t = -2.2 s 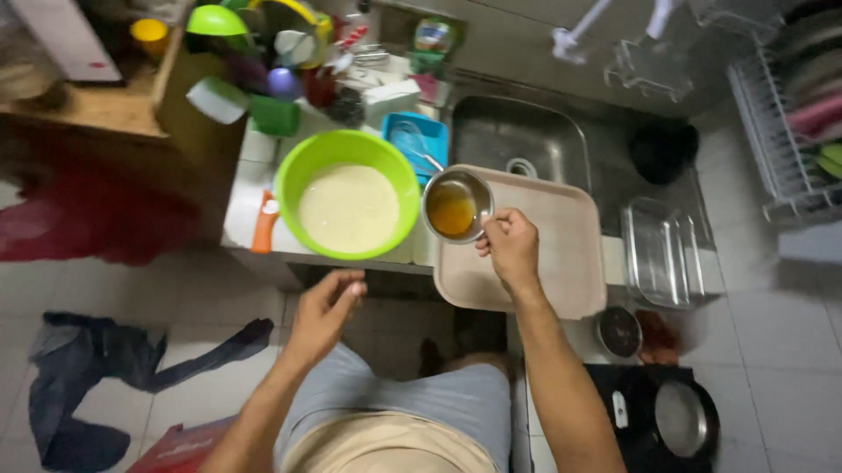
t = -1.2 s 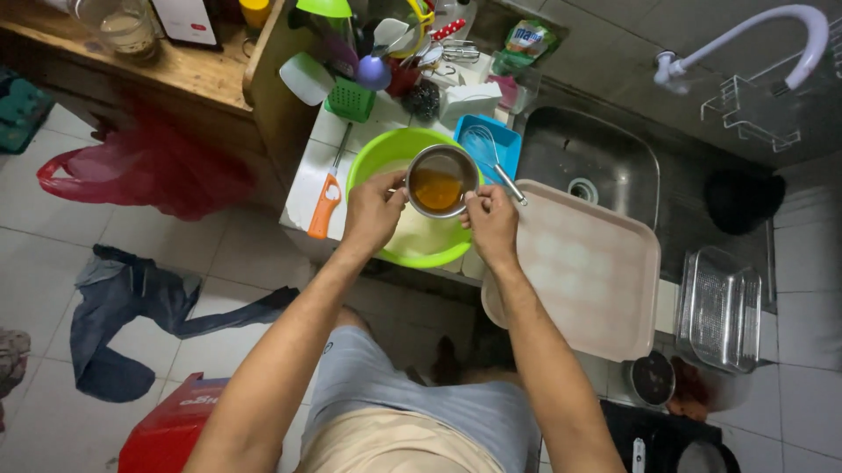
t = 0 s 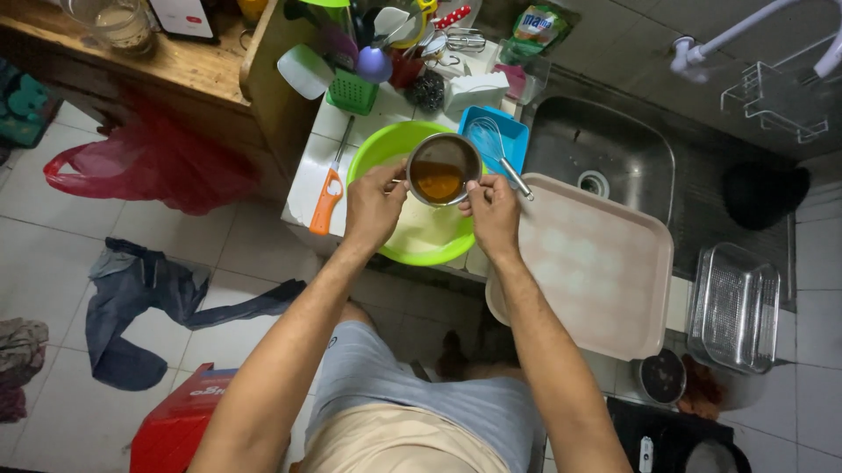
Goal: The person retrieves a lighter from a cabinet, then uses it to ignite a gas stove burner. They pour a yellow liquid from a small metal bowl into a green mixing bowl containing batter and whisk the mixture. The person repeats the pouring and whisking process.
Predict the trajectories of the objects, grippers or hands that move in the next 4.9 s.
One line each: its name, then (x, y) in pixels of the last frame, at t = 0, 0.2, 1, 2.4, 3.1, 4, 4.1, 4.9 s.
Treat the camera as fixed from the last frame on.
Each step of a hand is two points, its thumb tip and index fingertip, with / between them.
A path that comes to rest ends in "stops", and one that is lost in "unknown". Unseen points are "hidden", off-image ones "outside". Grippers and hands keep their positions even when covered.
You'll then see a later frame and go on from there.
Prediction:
small metal bowl with handles: (443, 169) (445, 168) (447, 167) (443, 164) (440, 162) (439, 161) (439, 161) (427, 158)
left hand: (406, 182)/(407, 157) (408, 182)/(407, 156) (411, 181)/(412, 155) (406, 180)/(406, 153) (400, 180)/(400, 152) (400, 178)/(399, 151) (399, 178)/(398, 151) (389, 176)/(387, 150)
right hand: (474, 183)/(475, 181) (475, 183)/(476, 181) (476, 182)/(477, 181) (475, 179)/(475, 178) (470, 176)/(470, 175) (469, 174)/(469, 173) (469, 174)/(469, 173) (459, 170)/(461, 169)

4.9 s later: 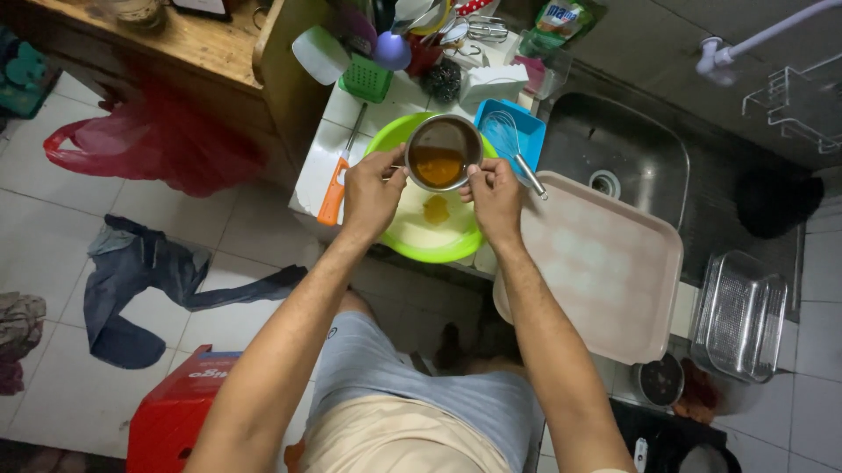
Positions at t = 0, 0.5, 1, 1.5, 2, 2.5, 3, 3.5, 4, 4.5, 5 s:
small metal bowl with handles: (443, 152) (433, 149) (420, 145) (418, 145) (417, 145) (416, 143) stops
left hand: (403, 170)/(403, 142) (393, 168)/(392, 141) (383, 166)/(381, 138) (379, 166)/(376, 138) (377, 165)/(376, 137) (377, 164)/(375, 135) stops
right hand: (475, 167)/(476, 165) (466, 163)/(468, 161) (455, 159)/(456, 157) (450, 158)/(452, 156) (449, 158)/(452, 155) (449, 157)/(451, 155) stops

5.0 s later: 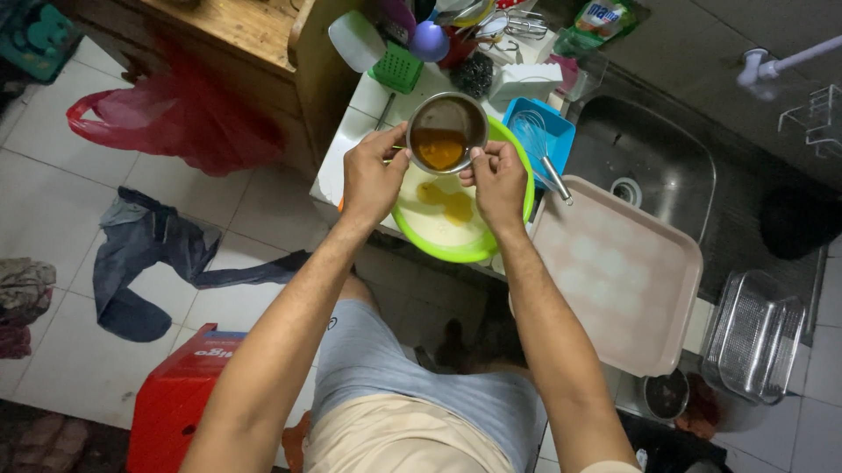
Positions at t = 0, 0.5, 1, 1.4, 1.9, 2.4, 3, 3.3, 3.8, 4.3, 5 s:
small metal bowl with handles: (446, 133) (445, 136) (462, 152) (499, 183) (553, 218) (522, 203) (663, 290) (810, 390) (840, 391) (802, 370) (808, 377)
left hand: (406, 152)/(405, 122) (405, 154)/(405, 125) (410, 166)/(406, 146) (435, 192)/(434, 173) (461, 206)/(462, 188) (464, 196)/(464, 174) (517, 339)/(523, 331) (560, 367)/(559, 363) (598, 324)/(587, 324) (575, 294)/(573, 287) (399, 156)/(386, 132)
right hand: (480, 149)/(481, 147) (480, 151)/(481, 149) (497, 159)/(496, 160) (522, 191)/(520, 188) (564, 209)/(562, 206) (537, 191)/(536, 188) (647, 287)/(646, 293) (799, 404)/(786, 399) (819, 416)/(802, 410) (763, 391)/(767, 416) (569, 192)/(578, 179)

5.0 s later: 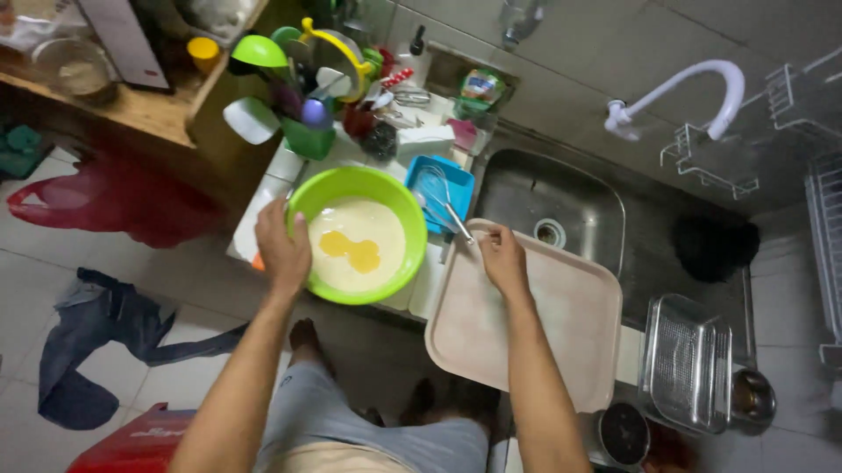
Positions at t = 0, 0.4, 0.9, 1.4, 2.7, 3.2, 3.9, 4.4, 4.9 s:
metal wire whisk: (445, 204) (450, 204) (451, 184) (359, 262) (374, 238) (366, 240) (366, 237) (383, 237) (368, 241)
right hand: (481, 238)/(490, 226) (476, 225)/(478, 221) (509, 193)/(501, 190) (366, 253)/(367, 244) (382, 227)/(387, 229) (372, 222)/(374, 225) (378, 229)/(380, 234) (404, 228)/(409, 232) (378, 233)/(380, 240)

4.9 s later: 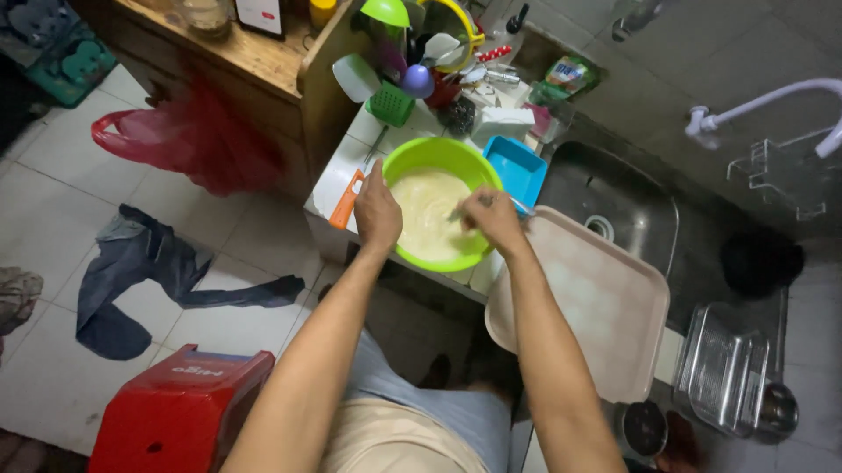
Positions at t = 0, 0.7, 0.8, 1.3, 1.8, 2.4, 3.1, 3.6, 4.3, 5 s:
metal wire whisk: (458, 212) (444, 201) (456, 189) (460, 209) (473, 212) (463, 208) (448, 197) (448, 185) (450, 185) (477, 212)
right hand: (461, 205)/(461, 212) (445, 200)/(447, 203) (461, 181)/(460, 187) (464, 201)/(463, 206) (479, 211)/(476, 201) (473, 198)/(463, 198) (450, 189)/(447, 193) (454, 179)/(448, 175) (458, 179)/(455, 176) (481, 200)/(476, 207)

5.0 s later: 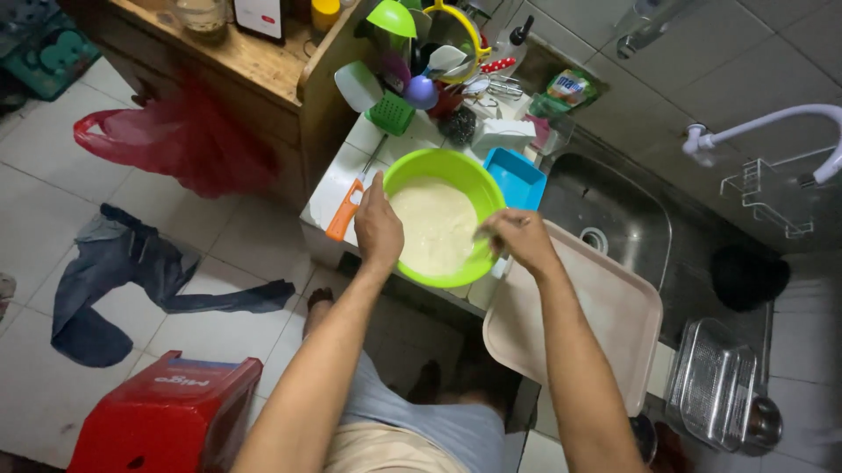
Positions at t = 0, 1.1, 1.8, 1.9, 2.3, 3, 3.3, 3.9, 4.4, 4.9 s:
metal wire whisk: (480, 233) (447, 228) (455, 233) (469, 218) (479, 230) (470, 234) (462, 236) (462, 213) (461, 231) (469, 250)
right hand: (485, 221)/(479, 226) (455, 218)/(446, 216) (463, 228)/(453, 225) (484, 209)/(473, 207) (487, 227)/(481, 230) (482, 222)/(473, 222) (467, 228)/(457, 230) (467, 207)/(458, 205) (467, 224)/(456, 222) (482, 239)/(469, 237)

